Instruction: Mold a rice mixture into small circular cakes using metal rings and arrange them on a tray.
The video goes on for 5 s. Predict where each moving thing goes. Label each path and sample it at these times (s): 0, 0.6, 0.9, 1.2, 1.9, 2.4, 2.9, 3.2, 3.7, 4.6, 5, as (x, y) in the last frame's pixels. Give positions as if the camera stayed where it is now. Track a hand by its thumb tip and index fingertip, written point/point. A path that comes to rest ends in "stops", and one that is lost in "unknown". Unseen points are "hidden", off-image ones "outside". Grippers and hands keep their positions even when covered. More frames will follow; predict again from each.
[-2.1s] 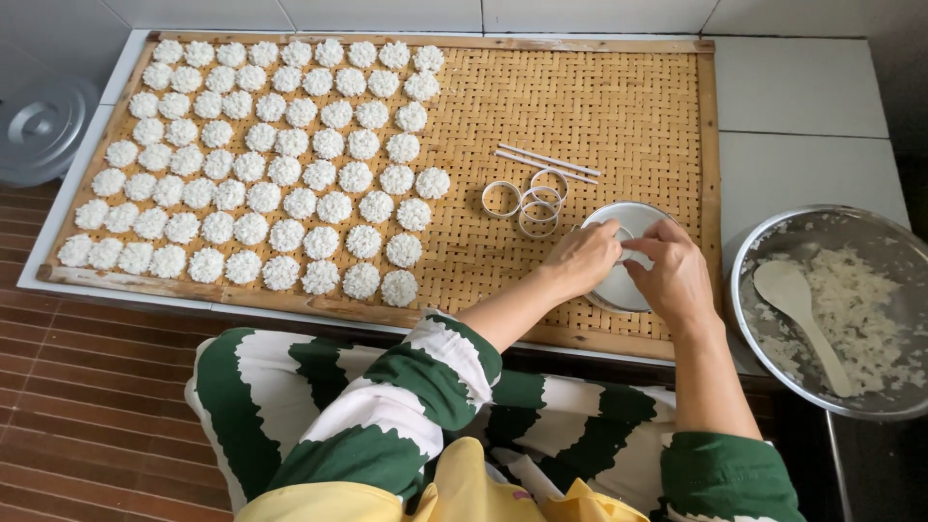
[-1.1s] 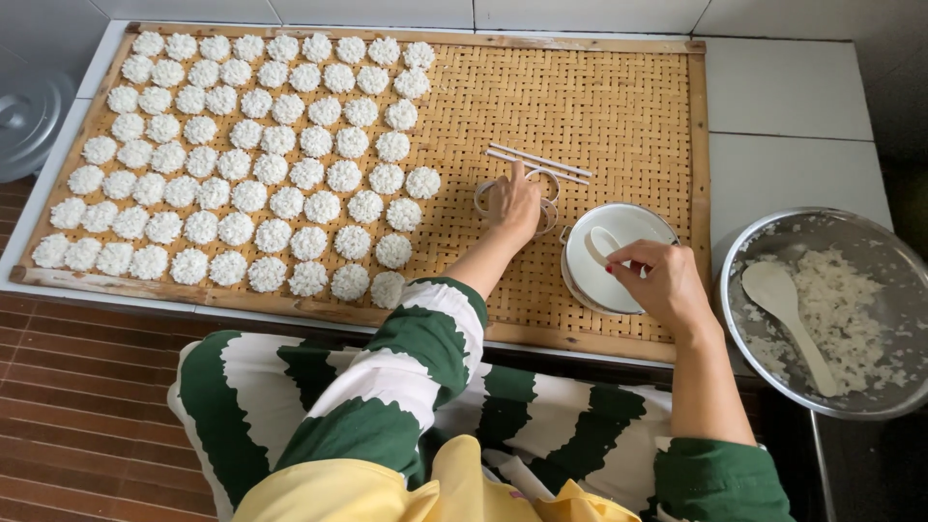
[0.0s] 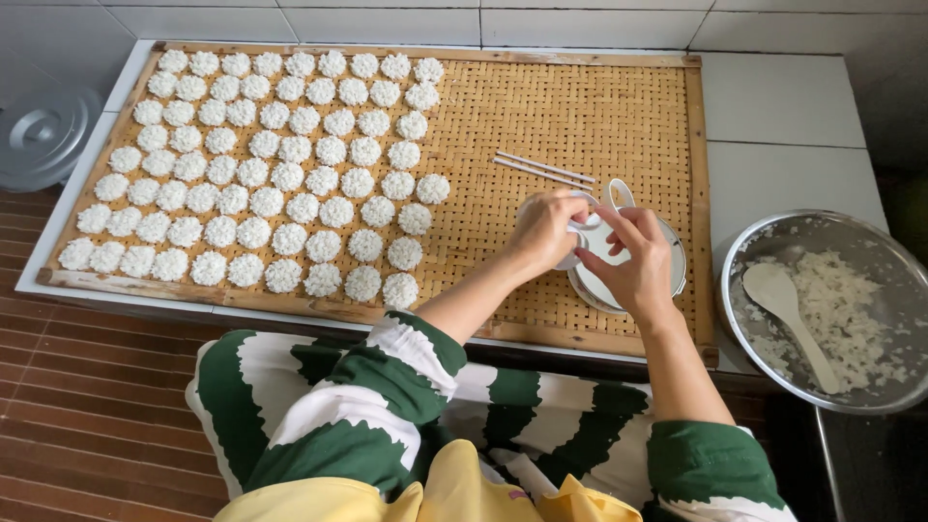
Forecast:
white ring mold: hidden hidden hidden (612, 193) (641, 192) (648, 198) (659, 192) (662, 203) (664, 216) (658, 224) (660, 216)
white ring mold: hidden hidden hidden (650, 199) (655, 191) (654, 204) (671, 196) (674, 210) (673, 220) (671, 229) (682, 220)
white ring mold: hidden hidden hidden (653, 197) (663, 189) (658, 205) (677, 197) (679, 213) (678, 221) (678, 230) (692, 221)
white ring mold: hidden hidden hidden hidden (591, 226) (599, 234) (602, 234) (590, 241) (590, 244) (584, 261) (582, 264)
white ring mold: hidden hidden hidden hidden (591, 226) (599, 234) (602, 234) (590, 241) (590, 244) (584, 261) (582, 264)
white ring mold: hidden hidden hidden hidden (591, 226) (599, 234) (602, 234) (590, 241) (590, 244) (581, 261) (580, 264)
left hand: (565, 225)/(582, 226) (574, 239)/(583, 212) (582, 249)/(572, 210) (555, 232)/(570, 199) (583, 192)/(597, 186) (580, 220)/(588, 217) (585, 224)/(587, 225) (570, 227)/(568, 231) (568, 231)/(564, 230) (555, 251)/(556, 255) (563, 253)/(567, 261)
right hand: (589, 243)/(598, 216) (588, 244)/(595, 241) (596, 228)/(595, 210) (637, 191)/(638, 177) (659, 202)/(651, 216) (673, 208)/(670, 197) (685, 198)/(687, 185) (689, 211)/(699, 221) (686, 224)/(700, 226) (685, 224)/(695, 235) (681, 206)/(693, 229)

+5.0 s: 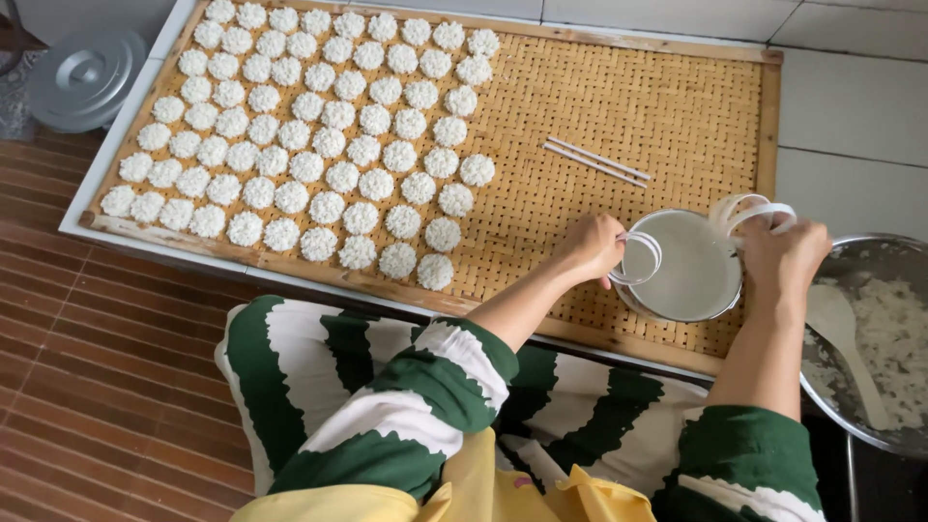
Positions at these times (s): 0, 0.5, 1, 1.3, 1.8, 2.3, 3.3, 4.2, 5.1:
white enamel pot: (680, 267) (650, 278) stops
white ring mold: (740, 219) (543, 270) (469, 276) (467, 279) (481, 295) stops
white ring mold: (753, 223) (564, 266) (494, 272) (494, 276) (524, 282) (533, 298) (534, 308) stops
white ring mold: (763, 225) (572, 264) (501, 269) (502, 273) (534, 279) (541, 296) (507, 258) hidden (508, 260)
white ring mold: (635, 258) (518, 351) (463, 348) (460, 341) (458, 329) (450, 289) (466, 242) (520, 248) (548, 268)
white ring mold: (635, 258) (515, 351) (457, 347) (454, 341) (452, 328) (445, 288) (458, 243) (505, 248) (503, 231)
white ring mold: (632, 258) (503, 352) (442, 346) (440, 339) (437, 326) (433, 288) (443, 243) (493, 248) (492, 230)
left hand: (615, 245)/(618, 253) (505, 337)/(518, 329) (445, 338)/(453, 327) (442, 334)/(451, 326) (441, 322)/(452, 332) (436, 279)/(447, 293) (450, 230)/(454, 246) (491, 240)/(500, 245) (494, 227)/(501, 204)
right hand: (753, 208)/(762, 233) (579, 257)/(578, 249) (502, 273)/(513, 267) (506, 272)/(513, 269) (549, 272)/(550, 271) (555, 291)/(553, 291) (518, 256)/(519, 241) (542, 258)/(541, 241) (574, 252)/(576, 240)

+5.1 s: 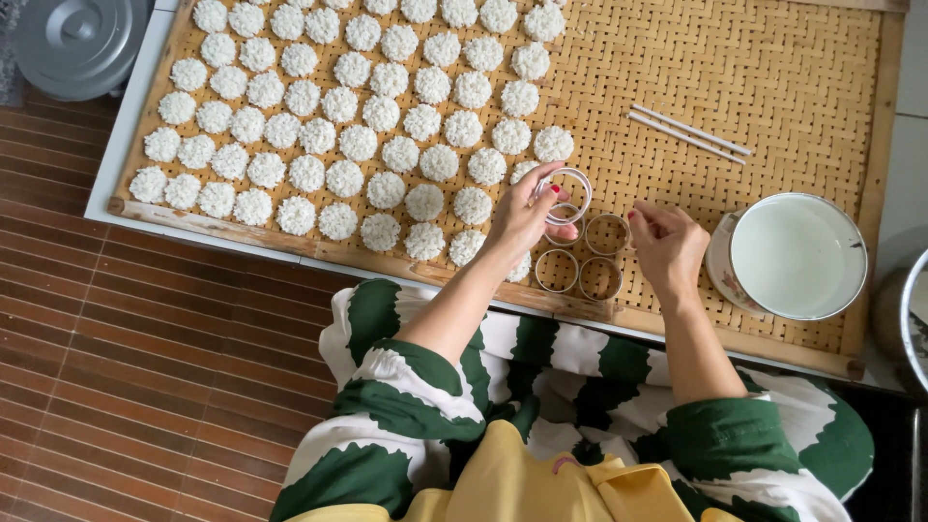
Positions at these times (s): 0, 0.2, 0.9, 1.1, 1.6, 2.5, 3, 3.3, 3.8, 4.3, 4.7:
pair of white chopsticks: (689, 133) (689, 133) (689, 133) (689, 133) (689, 133) (689, 133) (689, 133) (685, 134) (687, 118) (606, 254) (605, 324)
white ring mold: (563, 196) (573, 203) (510, 172) (514, 178) (562, 199) (626, 192) (618, 196) stops
left hand: (554, 192)/(560, 165) (559, 196)/(571, 169) (496, 166)/(498, 144) (500, 169)/(503, 147) (549, 190)/(551, 172) (568, 190)/(553, 166) (565, 191)/(553, 164) (556, 191)/(541, 160) (555, 190)/(546, 161) (613, 234)/(615, 232) (624, 301)/(622, 309)
right hand: (638, 216)/(640, 202) (613, 203)/(612, 185) (596, 182)/(592, 172) (594, 184)/(590, 174) (587, 197)/(589, 184) (644, 202)/(653, 182) (671, 158)/(670, 139) (677, 134)/(669, 115) (683, 120)/(676, 116) (599, 265)/(591, 260) (664, 282)/(669, 258)

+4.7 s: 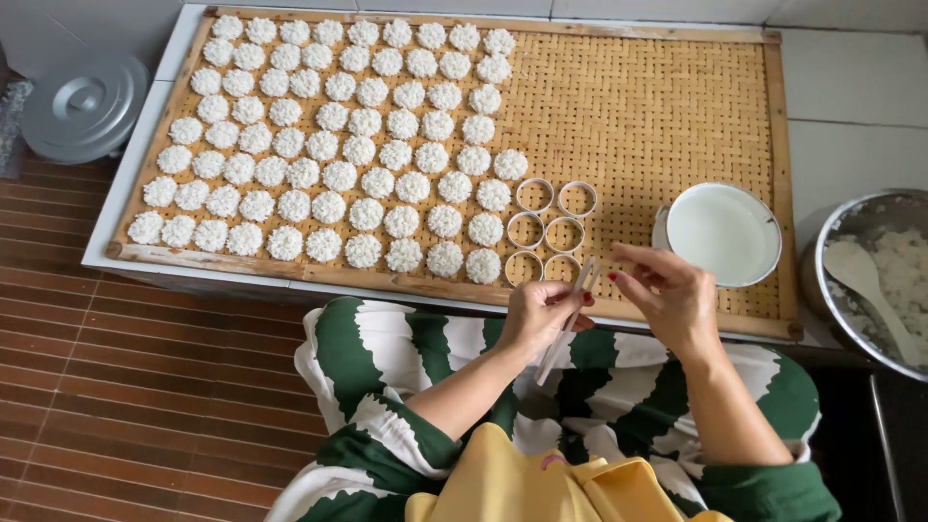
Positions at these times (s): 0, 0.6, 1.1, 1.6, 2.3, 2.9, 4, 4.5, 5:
white enamel pot: (719, 236) (719, 236) (719, 236) (705, 244) (704, 185) (733, 131) (714, 148) stops
steel bowl of rice: (877, 283) (877, 283) (877, 283) (877, 283) (877, 283) (877, 283) (892, 290) (732, 266) (704, 277)
white rice paddle: (866, 287) (866, 287) (866, 287) (866, 287) (866, 287) (866, 287) (866, 287) (866, 287) (673, 286)
pair of white chopsticks: (568, 319) (585, 350) (557, 372) (636, 307) (650, 242) (682, 184) (516, 377) (553, 381) (591, 325)
left hand: (584, 297)/(583, 305) (581, 353)/(583, 362) (563, 340)/(566, 342) (659, 282)/(644, 272) (665, 224)/(643, 187) (681, 161)/(660, 135) (498, 320)/(521, 314) (567, 339)/(572, 315) (615, 303)/(602, 297)
right hand: (616, 275)/(617, 252) (626, 322)/(615, 323) (732, 250)/(719, 237) (757, 238)/(764, 215) (761, 172)/(766, 158) (838, 180)/(830, 163) outside/(927, 370) (807, 339)/(803, 340) (731, 319)/(732, 295)

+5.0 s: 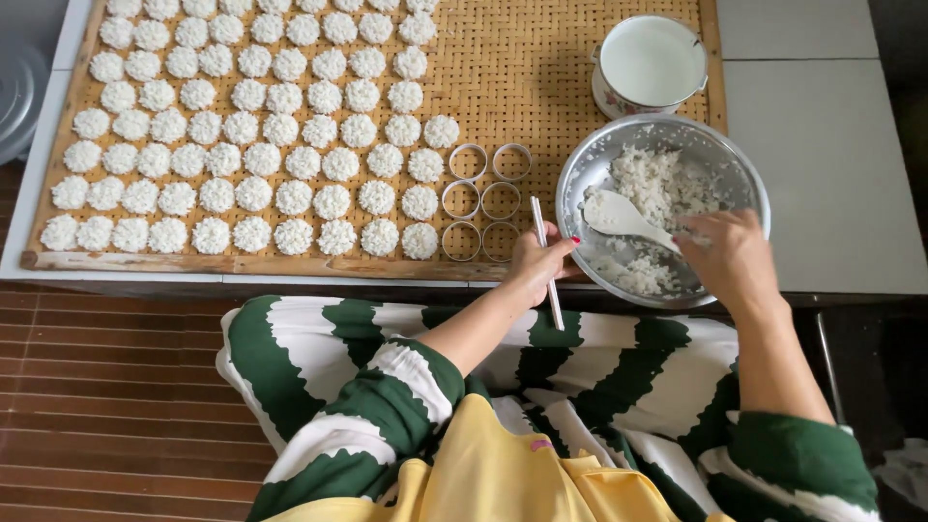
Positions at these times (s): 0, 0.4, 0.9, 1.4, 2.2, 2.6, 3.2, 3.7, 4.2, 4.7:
steel bowl of rice: (663, 212) (668, 210) (674, 230) (665, 217) (675, 215) (671, 209) stops
white rice paddle: (629, 220) (671, 201) (644, 189) (640, 209) (622, 228) (627, 244) (638, 228) (633, 225) (625, 225) (614, 231)
pair of white chopsticks: (547, 262) (547, 262) (547, 268) (543, 272) (551, 282) (557, 283) (554, 282) (550, 276) stops
left hand: (574, 243)/(561, 240) (588, 245)/(552, 207) (572, 253)/(560, 224) (574, 252)/(558, 210) (579, 260)/(559, 221) (581, 262)/(558, 224) (585, 267)/(561, 223) (581, 266)/(556, 206) stops
right hand: (683, 244)/(682, 221) (702, 224)/(696, 211) (683, 209)/(671, 199) (684, 226)/(669, 206) (653, 249)/(641, 234) (667, 267)/(653, 246) (676, 255)/(667, 233) (688, 241)/(666, 221) (656, 247)/(644, 227) (656, 253)/(642, 232)

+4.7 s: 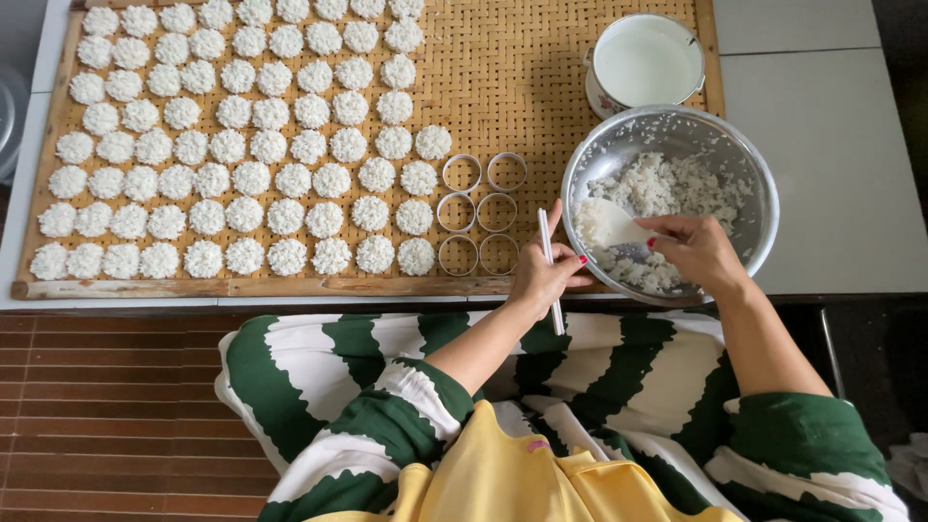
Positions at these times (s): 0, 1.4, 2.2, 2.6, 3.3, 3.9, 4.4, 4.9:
white rice paddle: (615, 225) (653, 205) (610, 213) (507, 233) (491, 241) (493, 234) (496, 230) (485, 237)
pair of white chopsticks: (551, 271) (470, 342) (396, 291) (385, 259) (410, 247) (413, 257) (398, 252) (410, 261)
left hand: (582, 257)/(553, 201) (478, 327)/(485, 305) (380, 261)/(387, 250) (367, 246)/(374, 243) (409, 242)/(414, 237) (411, 252)/(418, 246) (396, 251)/(400, 242) (408, 257)/(415, 253)
right hand: (658, 246)/(644, 225) (696, 238)/(688, 217) (652, 247)/(644, 222) (547, 257)/(533, 234) (530, 263)/(513, 242) (530, 259)/(517, 236) (531, 257)/(522, 235) (520, 261)/(509, 240)

